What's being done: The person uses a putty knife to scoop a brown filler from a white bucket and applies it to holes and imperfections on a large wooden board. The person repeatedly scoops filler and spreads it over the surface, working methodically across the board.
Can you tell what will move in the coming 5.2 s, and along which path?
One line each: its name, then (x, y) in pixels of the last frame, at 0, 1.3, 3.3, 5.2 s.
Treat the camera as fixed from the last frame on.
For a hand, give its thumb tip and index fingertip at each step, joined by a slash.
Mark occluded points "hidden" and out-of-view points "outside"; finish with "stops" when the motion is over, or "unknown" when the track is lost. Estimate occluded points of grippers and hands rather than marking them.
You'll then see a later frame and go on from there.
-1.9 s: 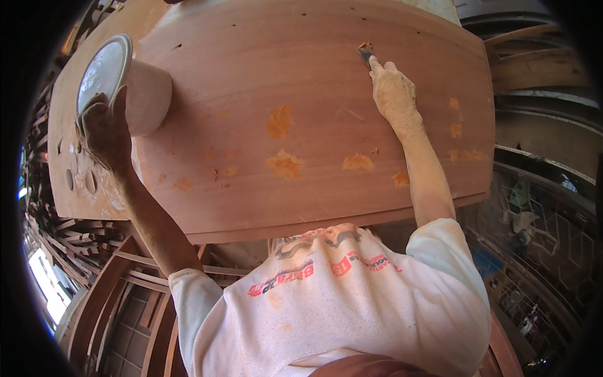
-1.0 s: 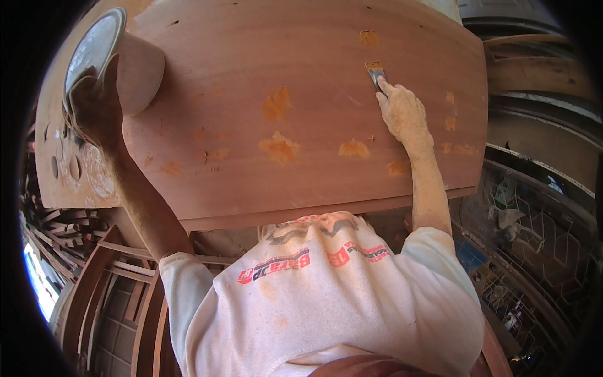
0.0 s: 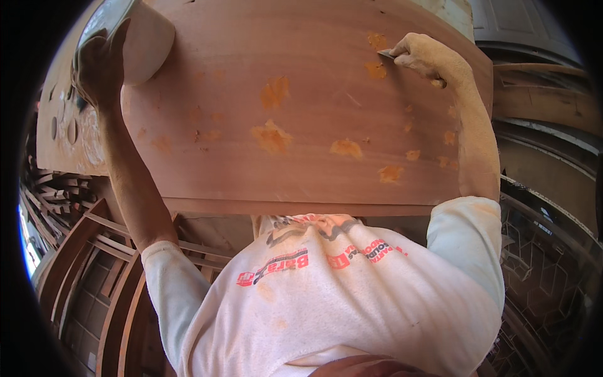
putty knife with wooden handle: (396, 57) (385, 87) (378, 124) (383, 84)
left hand: (127, 27)/(105, 38) (125, 25)/(106, 43) (111, 47)/(88, 58) (183, 59)/(176, 63)
right hand: (402, 55)/(395, 47) (386, 93)/(382, 83) (379, 135)/(381, 125) (393, 94)/(387, 85)

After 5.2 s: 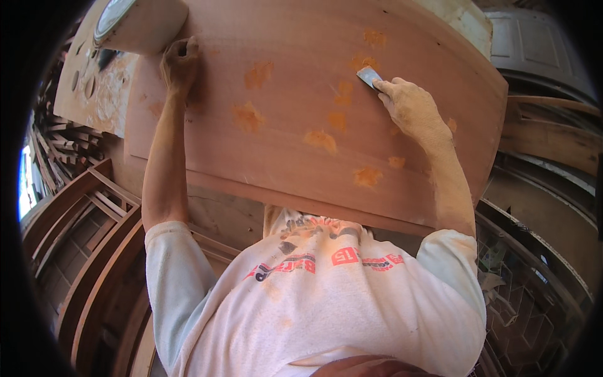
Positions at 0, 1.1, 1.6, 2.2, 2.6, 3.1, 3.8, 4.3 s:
putty knife with wooden handle: (377, 84) (393, 58) (374, 46) (369, 36) (368, 37) (369, 36) (398, 38) (395, 47)
right hand: (385, 95)/(383, 86) (397, 63)/(395, 56) (382, 58)/(381, 52) (374, 47)/(372, 41) (375, 46)/(373, 38) (379, 44)/(373, 36) (403, 50)/(401, 41) (402, 54)/(398, 47)

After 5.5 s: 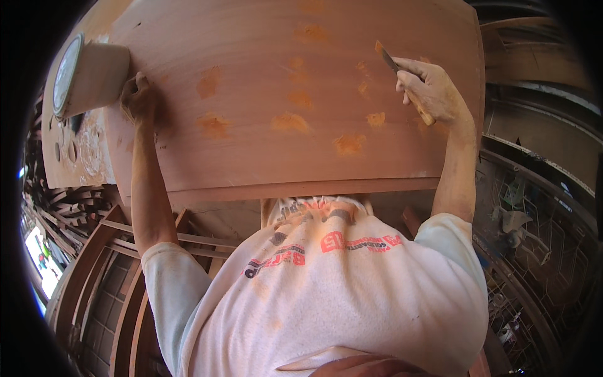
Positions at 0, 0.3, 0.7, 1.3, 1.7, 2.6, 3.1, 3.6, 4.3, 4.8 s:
putty knife with wooden handle: (398, 71) (406, 161) (403, 184) (364, 212) (401, 188) (446, 152) (442, 143) (438, 139) (383, 108) (377, 91)
left hand: (141, 73)/(141, 78) (142, 74)/(138, 77) (151, 64)/(144, 67) (152, 61)/(145, 61) (155, 57)/(149, 58) (136, 71)/(128, 79) (134, 76)/(127, 85) (132, 79)/(126, 87) (140, 74)/(139, 84) (149, 72)/(147, 81)
right hand: (402, 72)/(390, 59) (409, 167)/(401, 152) (396, 190)/(408, 178) (360, 219)/(363, 209) (398, 200)/(402, 196) (449, 159)/(445, 145) (445, 152)/(445, 138) (439, 147)/(440, 133) (391, 123)/(388, 109) (380, 105)/(376, 81)

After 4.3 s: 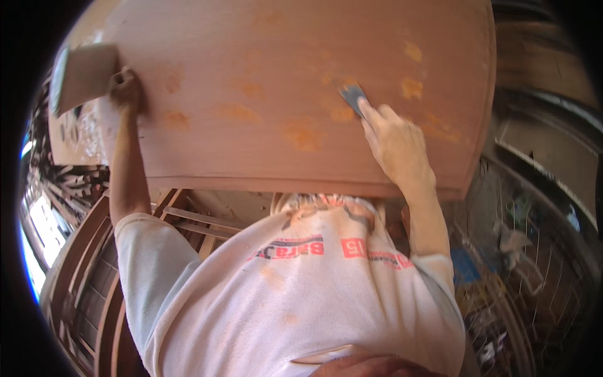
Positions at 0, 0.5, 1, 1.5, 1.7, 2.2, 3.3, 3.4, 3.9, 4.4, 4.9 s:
putty knife with wooden handle: (360, 107) (349, 88) (293, 85) (306, 80) (288, 60) (313, 63) (88, 63) (86, 68) (108, 84) (85, 83) (88, 53)
white plastic filler bucket: (87, 75) (87, 75) (87, 75) (106, 55) (120, 49) (102, 75) stops
round white bucket lid: (59, 80) (59, 80) (59, 80) (76, 58) (84, 54) hidden hidden hidden (51, 176) (55, 172) (55, 165)
left hand: (127, 67)/(128, 75) (133, 66)/(132, 75) (101, 91)/(107, 89) (70, 87)/(79, 66) (77, 79)/(90, 58) (79, 109)/(66, 104) unknown
right hand: (367, 125)/(366, 108) (352, 103)/(350, 75) (288, 98)/(301, 70) (297, 102)/(314, 73) (282, 81)/(297, 48) (307, 83)/(321, 57) (92, 61)/(91, 56) (90, 72)/(94, 69) (105, 81)/(114, 76) (80, 77)/(90, 71) (86, 54)/(98, 45)

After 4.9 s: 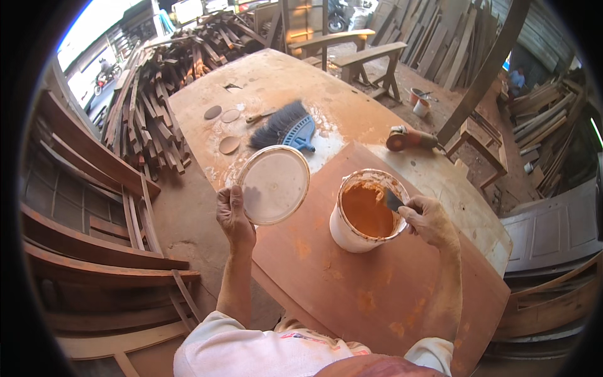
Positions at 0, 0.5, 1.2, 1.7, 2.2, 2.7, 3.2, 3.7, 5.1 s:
putty knife with wooden handle: (398, 205) (424, 240) (445, 312) (479, 307) (485, 297) (494, 311) (495, 311) (480, 313) (497, 307)
round white bucket lid: (272, 185) (289, 181) (381, 206) (371, 197) (366, 194) stops
left hand: (233, 189)/(237, 192) (249, 180)/(252, 183) (371, 231)/(374, 224) (354, 221)/(355, 204) (280, 205)/(270, 201) (287, 212)/(274, 209) (285, 210)/(272, 207) (285, 211)/(272, 208) (290, 211)/(275, 208)
right hand: (403, 210)/(405, 215) (425, 244)/(426, 254) (446, 314)/(441, 318) (479, 309)/(475, 309) (484, 302)/(486, 298) (494, 313)/(494, 308) (495, 315)/(497, 310) (480, 318)/(482, 313) (499, 312)/(501, 307)

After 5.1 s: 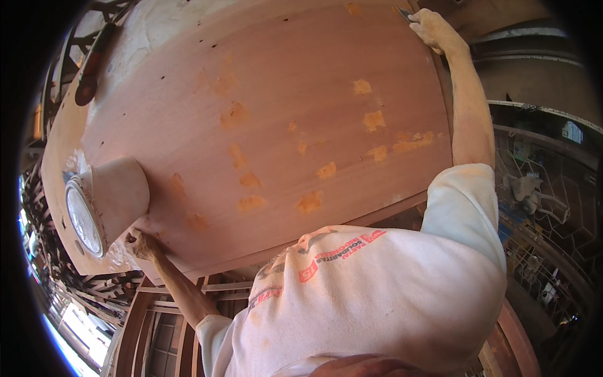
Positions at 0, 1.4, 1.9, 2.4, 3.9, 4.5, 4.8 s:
putty knife with wooden handle: (409, 17) (365, 12) (314, 43) (299, 47) (245, 180) (175, 179) (87, 210)
round white bucket lid: (84, 217) (84, 217) (84, 217) (84, 217) (87, 218) (63, 237) (69, 247)
left hand: (129, 225)/(130, 232) (131, 221)/(132, 227) (131, 222)/(132, 229) (132, 220)/(132, 227) (121, 226)/(104, 235) (86, 253)/(87, 247) (91, 270)/(89, 254)
right hand: (418, 21)/(417, 14) (374, 20)/(370, 12) (317, 48)/(316, 34) (305, 57)/(303, 43) (246, 186)/(247, 185) (179, 178)/(172, 174) (87, 213)/(85, 204)

